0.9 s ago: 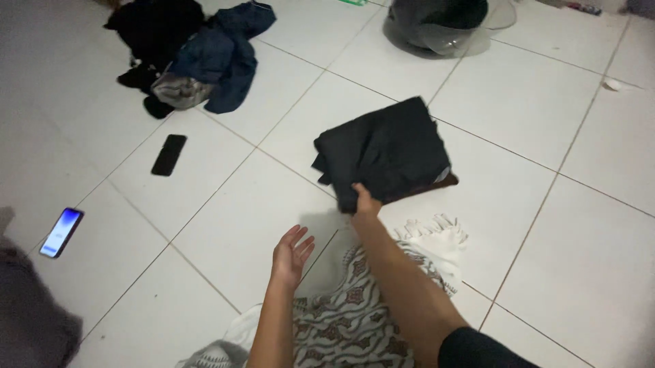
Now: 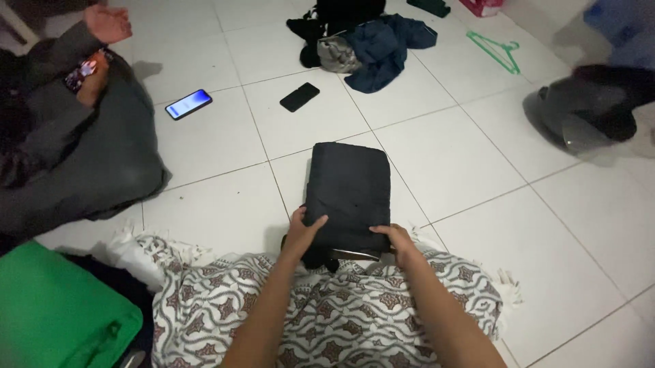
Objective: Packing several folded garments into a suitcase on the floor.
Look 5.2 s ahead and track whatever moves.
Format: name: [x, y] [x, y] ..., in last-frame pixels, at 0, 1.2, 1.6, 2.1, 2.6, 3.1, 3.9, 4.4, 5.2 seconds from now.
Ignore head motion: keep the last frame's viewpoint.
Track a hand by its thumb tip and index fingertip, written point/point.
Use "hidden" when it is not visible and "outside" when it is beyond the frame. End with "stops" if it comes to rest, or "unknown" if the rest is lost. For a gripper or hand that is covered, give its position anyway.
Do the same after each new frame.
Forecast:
folded black garment: [348, 197] [325, 209] [290, 237] [222, 252] outside outside [12, 331] stops
folded brown garment with white piping: [353, 255] hidden [330, 239] [330, 239] [330, 239] [330, 239] [330, 239] [342, 205] [296, 162]
left hand: [324, 215]/[305, 206] [260, 227]/[287, 221] [233, 276]/[210, 245] [183, 311]/[146, 297] outside outside [262, 230]/[256, 217] [328, 211]/[306, 208] [285, 182]/[290, 172]
right hand: [369, 229]/[377, 229] [388, 239]/[376, 227] [354, 210]/[342, 200] [253, 246]/[234, 246] outside outside [302, 222]/[300, 214] [353, 226]/[371, 221] [323, 234]/[324, 233]

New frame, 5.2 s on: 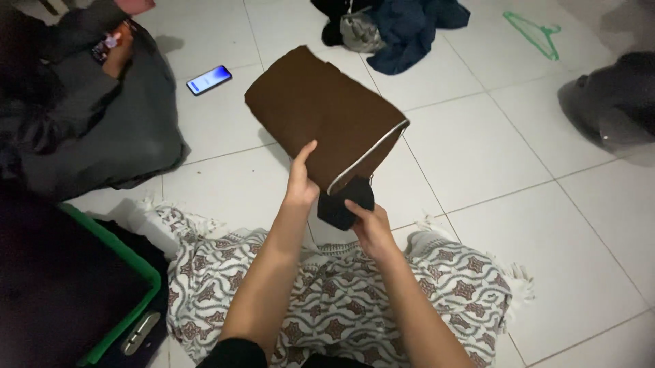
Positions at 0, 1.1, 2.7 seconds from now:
folded brown garment with white piping: [325, 121] outside outside
left hand: [314, 143]/[320, 135] outside unknown
right hand: [351, 202]/[352, 201] outside [262, 299]/[248, 290]

